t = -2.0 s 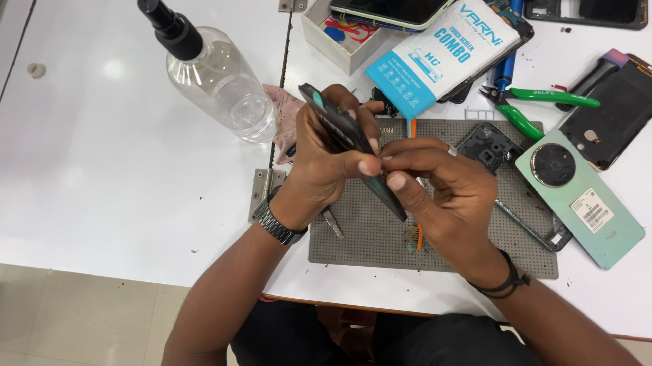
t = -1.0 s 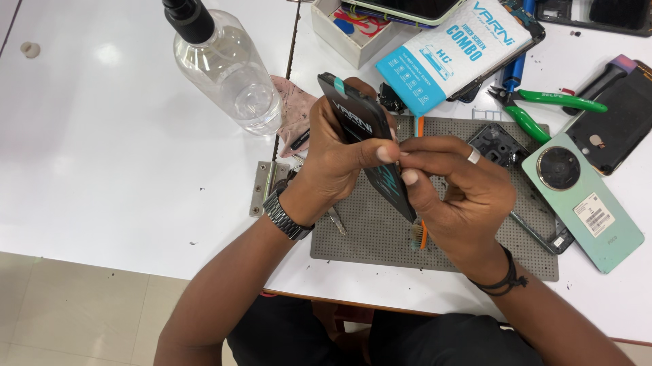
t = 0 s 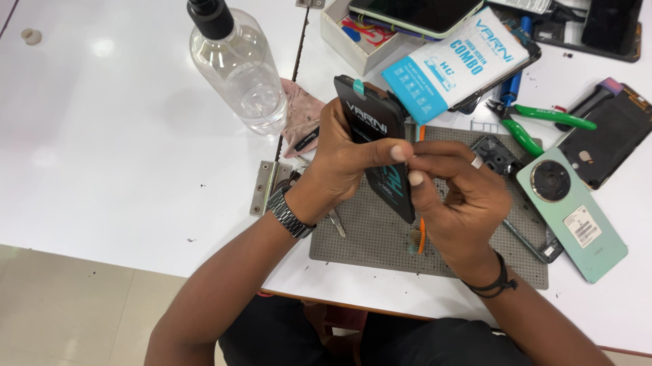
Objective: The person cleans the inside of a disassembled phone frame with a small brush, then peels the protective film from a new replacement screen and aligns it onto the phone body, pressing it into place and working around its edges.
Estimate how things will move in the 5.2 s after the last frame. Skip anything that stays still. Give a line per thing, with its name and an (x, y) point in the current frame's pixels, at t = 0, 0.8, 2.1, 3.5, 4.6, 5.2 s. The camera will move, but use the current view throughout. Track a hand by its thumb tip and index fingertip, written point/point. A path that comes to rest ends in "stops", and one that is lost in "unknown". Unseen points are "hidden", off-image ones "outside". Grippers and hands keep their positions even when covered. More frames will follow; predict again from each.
phone with printed VARNI screen film: (376, 148) (382, 149) (356, 144) (368, 154) (376, 134) (373, 139)
left hand: (408, 151)/(390, 122) (414, 145)/(404, 130) (365, 146)/(350, 117) (377, 132)/(363, 112) (383, 88)/(388, 97) (385, 96)/(378, 87)
right hand: (410, 172)/(414, 159) (417, 170)/(416, 157) (387, 175)/(383, 160) (390, 163)/(385, 152) (414, 134)/(401, 125) (407, 147)/(399, 132)

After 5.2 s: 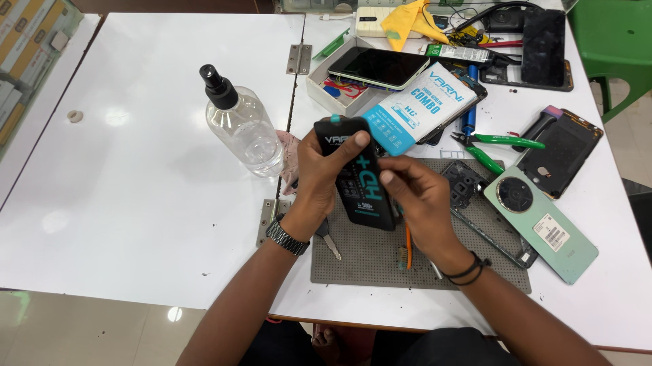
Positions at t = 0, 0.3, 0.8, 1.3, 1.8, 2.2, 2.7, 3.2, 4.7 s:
orange and blue toothbrush: (407, 219) (407, 219) (407, 219) (407, 219) (407, 219) (407, 219) (407, 219) (407, 219) (428, 186)
left hand: (360, 137)/(356, 131) (359, 139)/(350, 130) (315, 125)/(340, 120) (314, 131)/(349, 121) (323, 151)/(363, 148) (322, 136)/(360, 147) (326, 134)/(359, 142) (320, 134)/(355, 145) (309, 134)/(353, 136)
right hand: (385, 177)/(378, 165) (380, 184)/(371, 170) (392, 166)/(370, 171) (394, 166)/(372, 176) (400, 160)/(376, 165) (398, 163)/(376, 164) (398, 162)/(376, 164) (386, 165)/(369, 168) (410, 175)/(410, 162)

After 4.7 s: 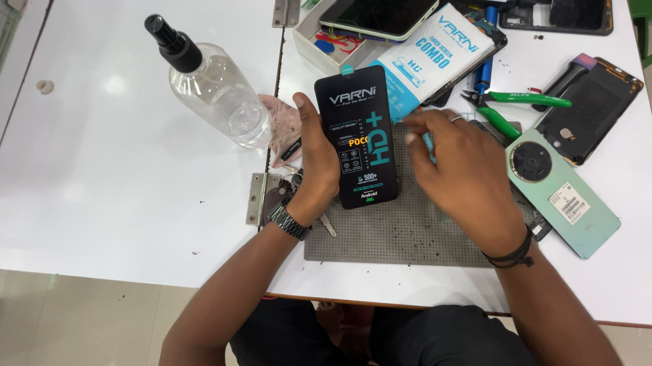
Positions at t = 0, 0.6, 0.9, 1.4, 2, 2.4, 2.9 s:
phone with printed VARNI screen film: (357, 137) (370, 158) (379, 193) (385, 195) (384, 198) stops
left hand: (298, 99)/(349, 98) (289, 75)/(365, 108) (311, 67)/(348, 97) (370, 105)/(359, 119) (370, 104)/(354, 123) (389, 125)/(363, 137) (380, 132)/(365, 136)
right hand: (413, 143)/(413, 128) (394, 157)/(389, 166) (391, 183)/(397, 195) (391, 183)/(402, 192) (393, 183)/(401, 170) (398, 185)/(403, 171) (394, 188)/(406, 182)

